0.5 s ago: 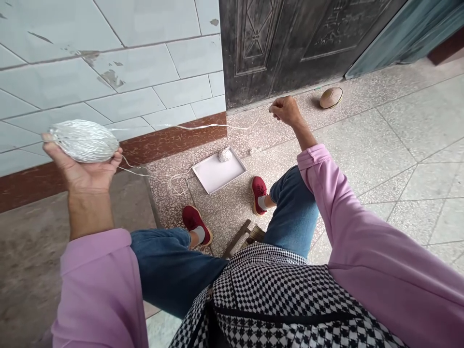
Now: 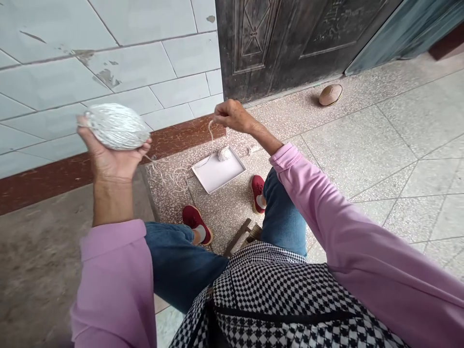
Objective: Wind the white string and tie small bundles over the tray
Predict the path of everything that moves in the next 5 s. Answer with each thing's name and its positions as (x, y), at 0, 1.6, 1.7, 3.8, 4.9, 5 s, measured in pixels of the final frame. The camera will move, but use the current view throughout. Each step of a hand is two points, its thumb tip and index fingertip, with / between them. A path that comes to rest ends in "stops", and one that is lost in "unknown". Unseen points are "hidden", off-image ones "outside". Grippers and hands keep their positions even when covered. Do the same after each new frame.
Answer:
large ball of white string: (117, 127) hidden (166, 130) hidden (43, 166) (37, 171)
right hand: (217, 119)/(218, 125) (185, 126)/(203, 126) (192, 121)/(207, 123) (284, 126)/(285, 128) (263, 125)/(268, 128) (271, 127)/(276, 128)

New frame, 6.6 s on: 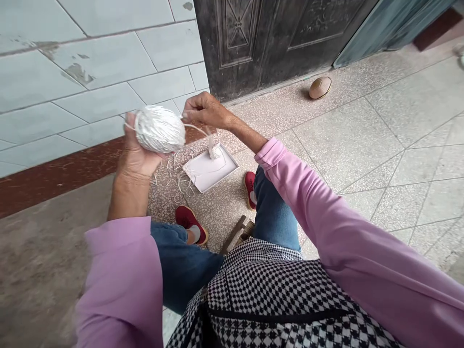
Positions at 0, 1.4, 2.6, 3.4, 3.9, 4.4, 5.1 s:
large ball of white string: (160, 130) (121, 135) (205, 180) (173, 131) (179, 151) (185, 158) (129, 130)
left hand: (102, 105)/(157, 112) (63, 105)/(141, 124) (200, 169)/(209, 168) (147, 109)/(167, 119) (179, 151)/(176, 141) (173, 150)/(184, 155) (104, 123)/(124, 126)
right hand: (175, 124)/(185, 120) (244, 98)/(242, 101) (157, 113)/(189, 120) (177, 144)/(176, 126) (187, 134)/(174, 124) (172, 137)/(187, 139) (164, 139)/(162, 135)

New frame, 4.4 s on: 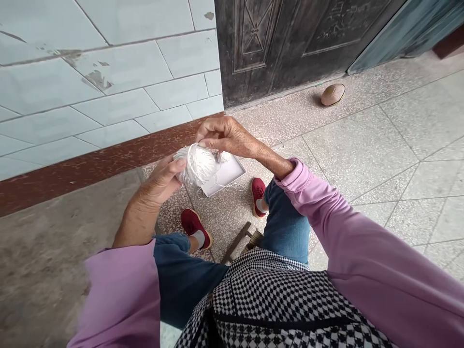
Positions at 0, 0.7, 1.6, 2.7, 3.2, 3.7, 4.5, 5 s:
large ball of white string: (196, 164) (144, 137) (191, 156) (138, 140) (152, 142) (193, 155) (180, 145) (161, 137)
left hand: (186, 157)/(195, 160) (122, 133)/(139, 132) (183, 149)/(188, 139) (90, 128)/(150, 124) (125, 125)/(142, 130) (185, 143)/(187, 142) (160, 145)/(173, 131) (177, 141)/(138, 130)
right hand: (185, 145)/(199, 145) (176, 144)/(174, 139) (174, 132)/(183, 144) (175, 156)/(176, 160) (181, 167)/(189, 173) (181, 129)/(193, 144) (175, 137)/(197, 148) (177, 157)/(186, 166)

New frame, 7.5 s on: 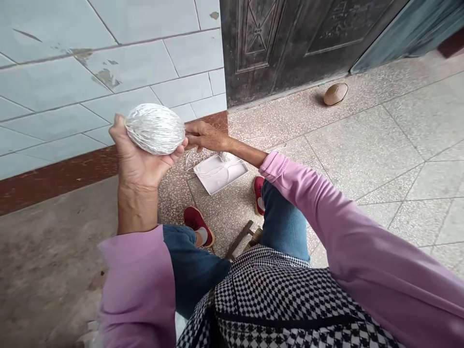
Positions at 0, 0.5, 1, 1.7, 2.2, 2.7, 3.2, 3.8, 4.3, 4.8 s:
large ball of white string: (155, 129) (160, 138) (178, 140) (198, 142) (162, 127) (194, 151) (205, 155) (196, 145) (143, 127) (188, 149)
left hand: (124, 109)/(160, 116) (172, 114)/(163, 117) unknown

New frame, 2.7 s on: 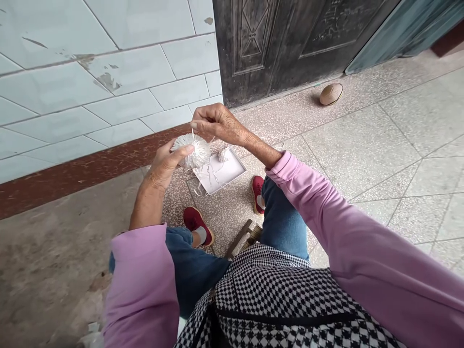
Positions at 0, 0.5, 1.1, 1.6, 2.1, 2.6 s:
large ball of white string: (191, 151) (202, 154) (193, 145) (141, 126) (185, 149) (199, 150)
left hand: (196, 143)/(189, 146) (205, 150)/(201, 147) (195, 137)/(193, 133) (118, 120)/(142, 123) (187, 140)/(178, 138) (186, 137)/(199, 137)
right hand: (180, 119)/(201, 131) (180, 126)/(196, 136) (182, 116)/(194, 127) (179, 142)/(187, 150) (171, 132)/(196, 143) (170, 110)/(198, 127)

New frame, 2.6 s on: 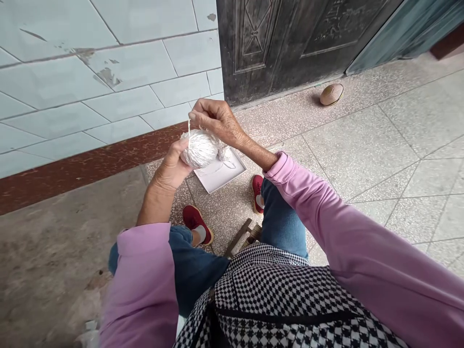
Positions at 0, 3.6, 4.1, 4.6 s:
large ball of white string: (200, 148) hidden hidden (76, 135)
right hand: (172, 107)/(199, 125) (278, 130)/(277, 134) (312, 127)/(310, 128) (281, 120)/(276, 119)

